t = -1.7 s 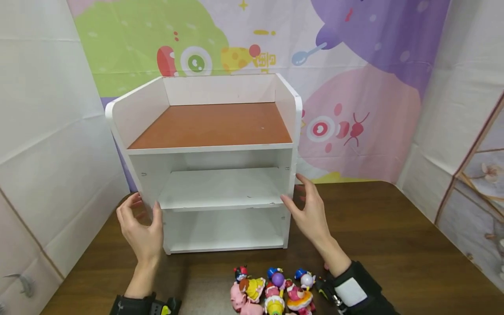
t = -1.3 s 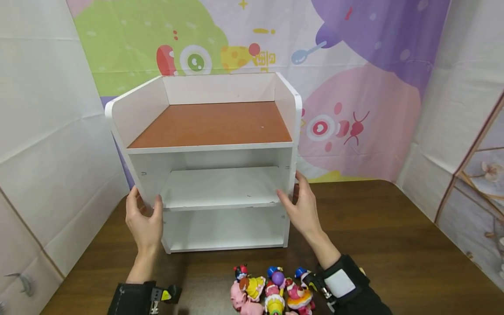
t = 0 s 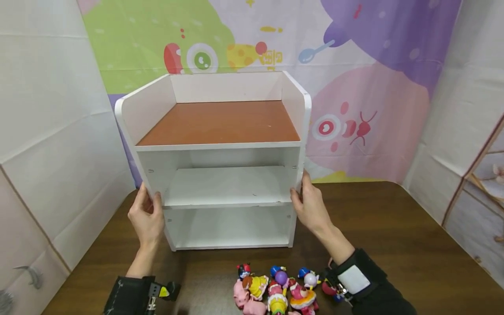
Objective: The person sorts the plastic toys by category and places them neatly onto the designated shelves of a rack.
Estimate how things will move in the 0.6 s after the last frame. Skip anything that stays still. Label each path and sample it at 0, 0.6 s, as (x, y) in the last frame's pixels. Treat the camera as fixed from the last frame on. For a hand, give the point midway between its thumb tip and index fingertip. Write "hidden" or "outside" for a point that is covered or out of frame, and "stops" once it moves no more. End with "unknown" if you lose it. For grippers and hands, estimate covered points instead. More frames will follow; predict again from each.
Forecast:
white shelf rack with brown top: (222, 162) (237, 160)
left hand: (156, 184) (170, 184)
right hand: (290, 177) (304, 178)

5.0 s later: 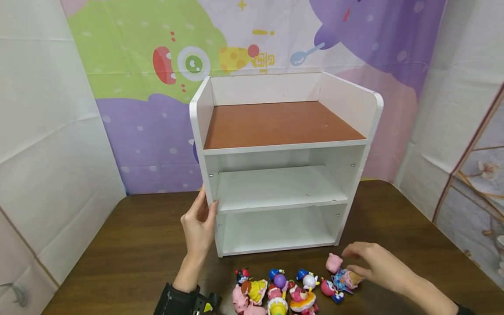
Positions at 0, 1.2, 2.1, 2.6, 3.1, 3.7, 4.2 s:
blue Stitch ice cream cone figure: (347, 279) (345, 281) (351, 262) (354, 265) (355, 270) (357, 273) (356, 274)
right hand: (338, 257) (339, 274) (343, 259) (346, 263) stops

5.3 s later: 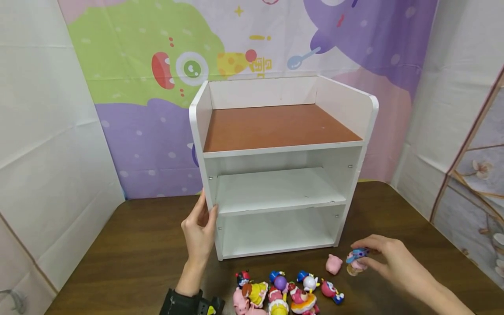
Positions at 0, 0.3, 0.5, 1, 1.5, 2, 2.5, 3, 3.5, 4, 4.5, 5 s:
blue Stitch ice cream cone figure: (357, 262) (354, 242) (351, 225) (351, 175) (345, 131) (347, 114) (339, 114) stops
right hand: (347, 250) (345, 230) (343, 214) (342, 165) (336, 123) (339, 104) (331, 104) (328, 105) (327, 103) (334, 98) (347, 130) (337, 189)

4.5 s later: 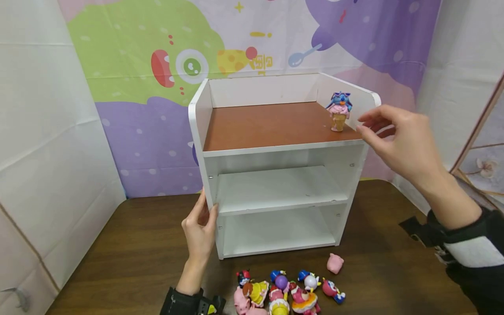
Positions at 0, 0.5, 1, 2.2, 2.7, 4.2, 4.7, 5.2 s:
right hand: (350, 127) (339, 187) (309, 233) (289, 286) (290, 292) (290, 289) (289, 285) (288, 283)

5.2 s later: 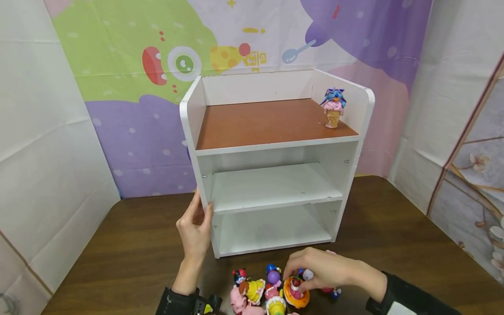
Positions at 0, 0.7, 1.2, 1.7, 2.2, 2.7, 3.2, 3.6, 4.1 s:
pink bear figure with orange donut ring: (296, 291) (295, 289) (299, 262) (310, 212) (313, 154) (306, 116) (298, 113) stops
right hand: (285, 281) (285, 277) (290, 248) (303, 197) (307, 139) (297, 101) (289, 100) stops

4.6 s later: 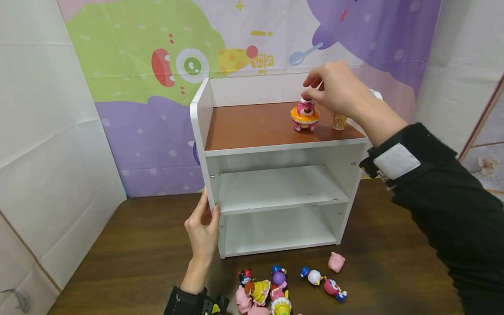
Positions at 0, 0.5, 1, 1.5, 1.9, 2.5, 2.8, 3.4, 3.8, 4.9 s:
pink bear figure with yellow and white dessert costume: (280, 303) (280, 303) (280, 303) (280, 303) (280, 303) (280, 303) (280, 301) (281, 304) (282, 305) (289, 284)
right hand: (298, 96) (307, 105) (313, 178) (299, 234) (287, 266) (279, 287) (276, 282) (272, 279) (273, 279) (281, 275)

